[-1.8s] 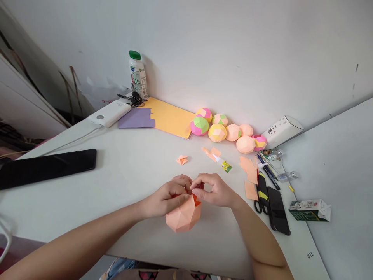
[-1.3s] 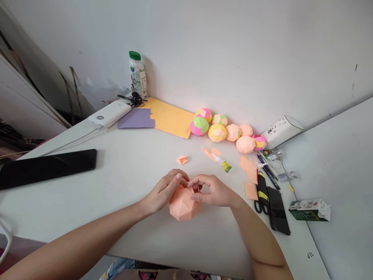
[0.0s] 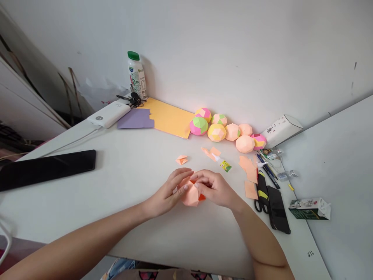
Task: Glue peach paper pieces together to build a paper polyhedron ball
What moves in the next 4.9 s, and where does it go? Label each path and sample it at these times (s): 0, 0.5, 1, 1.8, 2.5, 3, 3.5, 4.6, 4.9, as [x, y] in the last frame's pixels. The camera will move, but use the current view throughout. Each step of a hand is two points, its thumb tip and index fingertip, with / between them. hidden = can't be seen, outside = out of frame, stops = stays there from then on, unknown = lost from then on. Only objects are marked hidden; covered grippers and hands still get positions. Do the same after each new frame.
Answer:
glue bottle with yellow-green label: [222, 163] [222, 163] [222, 162] [221, 162] [222, 177] [216, 186] [214, 188] [213, 193] [213, 193]
left hand: [188, 184]/[195, 174] [190, 191]/[197, 184] [190, 195]/[190, 198] [187, 192]/[189, 195] [187, 190]/[196, 190] stops
right hand: [197, 185]/[191, 182] [199, 179]/[193, 180] [207, 165]/[204, 166] [224, 167]/[218, 160] [218, 183]/[219, 173] [211, 195]/[213, 179] [206, 200]/[208, 181] [204, 208]/[205, 186] [203, 208]/[204, 186]

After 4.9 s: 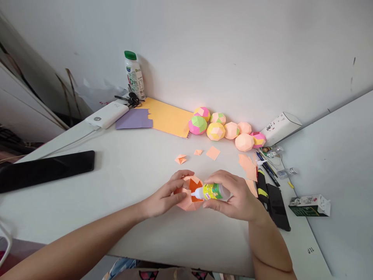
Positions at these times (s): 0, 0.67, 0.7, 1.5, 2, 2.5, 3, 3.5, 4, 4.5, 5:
glue bottle with yellow-green label: [211, 191] [210, 189] [210, 189] [210, 190] [210, 190] [211, 190] [211, 187] [226, 166] [223, 157] [222, 161] [222, 161]
right hand: [202, 206]/[203, 185] [203, 203]/[203, 183] [203, 203]/[203, 182] [202, 204]/[203, 183] [202, 206]/[203, 184] [204, 206]/[205, 184] [205, 197]/[207, 180] [222, 168]/[232, 164] [223, 160]/[229, 162] [207, 163]/[204, 160] [199, 165]/[196, 157]

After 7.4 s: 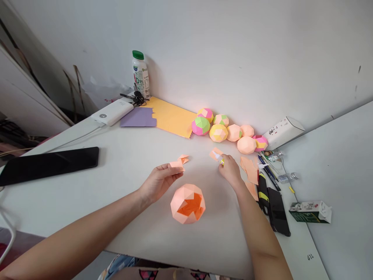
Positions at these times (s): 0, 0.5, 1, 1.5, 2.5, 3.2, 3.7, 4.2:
glue bottle with yellow-green label: [221, 161] [222, 158] [210, 172] [209, 171] [211, 169] [224, 159] stops
right hand: [223, 165]/[219, 157] [218, 163]/[221, 154] [206, 178]/[208, 167] [206, 177]/[207, 167] [209, 175]/[210, 164] [226, 164]/[231, 164] [225, 167]/[229, 167] [224, 166]/[229, 167]

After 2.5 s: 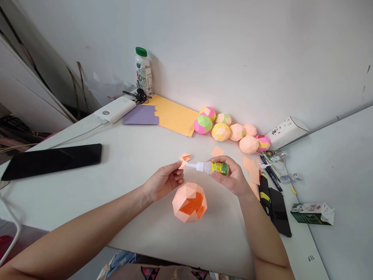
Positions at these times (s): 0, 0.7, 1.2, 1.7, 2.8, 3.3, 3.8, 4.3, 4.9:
unfinished peach paper polyhedron ball: [189, 203] [189, 203] [189, 203] [189, 203] [189, 203] [195, 208] [200, 193] [197, 182] [193, 180]
glue bottle with yellow-green label: [214, 168] [227, 159] stops
small folded peach paper piece: [182, 165] [183, 164] [183, 165] [185, 167] [191, 185] [204, 176] [205, 178] [208, 169] [214, 169]
left hand: [183, 161]/[178, 170] [183, 161]/[179, 169] [184, 161]/[179, 170] [184, 163]/[182, 173] [193, 188]/[193, 195] [180, 231]/[199, 180] [190, 199]/[197, 172] [195, 197]/[190, 164] [187, 186]/[200, 164]
right hand: [212, 174]/[213, 163] [227, 164]/[233, 163] [227, 166]/[231, 167] [226, 165]/[231, 166] [197, 190]/[201, 194] [206, 180]/[208, 182] [208, 182]/[206, 183] [208, 170]/[209, 175] [215, 173]/[214, 176]

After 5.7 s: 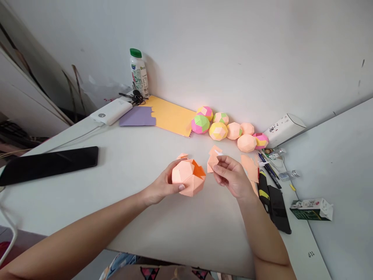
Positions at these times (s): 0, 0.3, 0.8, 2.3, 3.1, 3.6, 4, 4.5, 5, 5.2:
unfinished peach paper polyhedron ball: [188, 177] [182, 168] [188, 175] [188, 179] [193, 185] stops
small folded peach paper piece: [212, 163] [209, 167] [206, 171] stops
left hand: [187, 184]/[192, 160] [184, 170]/[185, 153] [189, 185]/[189, 157] [187, 180]/[187, 161] [191, 194]/[193, 194] [192, 192]/[192, 194] [191, 196]/[191, 200] [191, 197]/[191, 201] [189, 193]/[184, 197] [189, 191]/[185, 196]
right hand: [214, 165]/[215, 161] [210, 169]/[210, 163] [211, 166]/[210, 168] [193, 185]/[195, 188] [193, 195]/[197, 201] [192, 195]/[194, 198] [190, 198]/[197, 204] [190, 198]/[197, 205] [207, 176]/[205, 177] [219, 167]/[218, 171]

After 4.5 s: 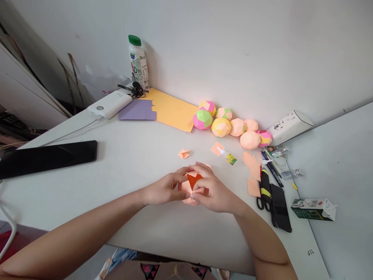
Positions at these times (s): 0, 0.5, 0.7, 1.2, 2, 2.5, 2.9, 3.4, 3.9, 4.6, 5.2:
unfinished peach paper polyhedron ball: [194, 187] [193, 184] [194, 184] [193, 186] [194, 179] [191, 175] [190, 172] [189, 171] stops
small folded peach paper piece: [209, 169] [209, 169] [209, 169] [208, 169] [207, 180] [205, 171] [204, 172] [201, 172] stops
left hand: [193, 196]/[193, 199] [191, 191]/[186, 195] [191, 189]/[186, 193] [190, 191]/[191, 193] [189, 181]/[194, 164] [192, 183]/[192, 154] [191, 189]/[194, 154] [192, 190]/[190, 154] [191, 190]/[188, 154] stops
right hand: [192, 196]/[199, 204] [210, 174]/[208, 175] [222, 165]/[220, 169] [209, 168]/[215, 174] [210, 180]/[209, 185] [207, 172]/[207, 178] [207, 174]/[205, 178] [201, 174]/[203, 177] [200, 175]/[203, 178] [201, 176]/[203, 180] [200, 178]/[203, 181]

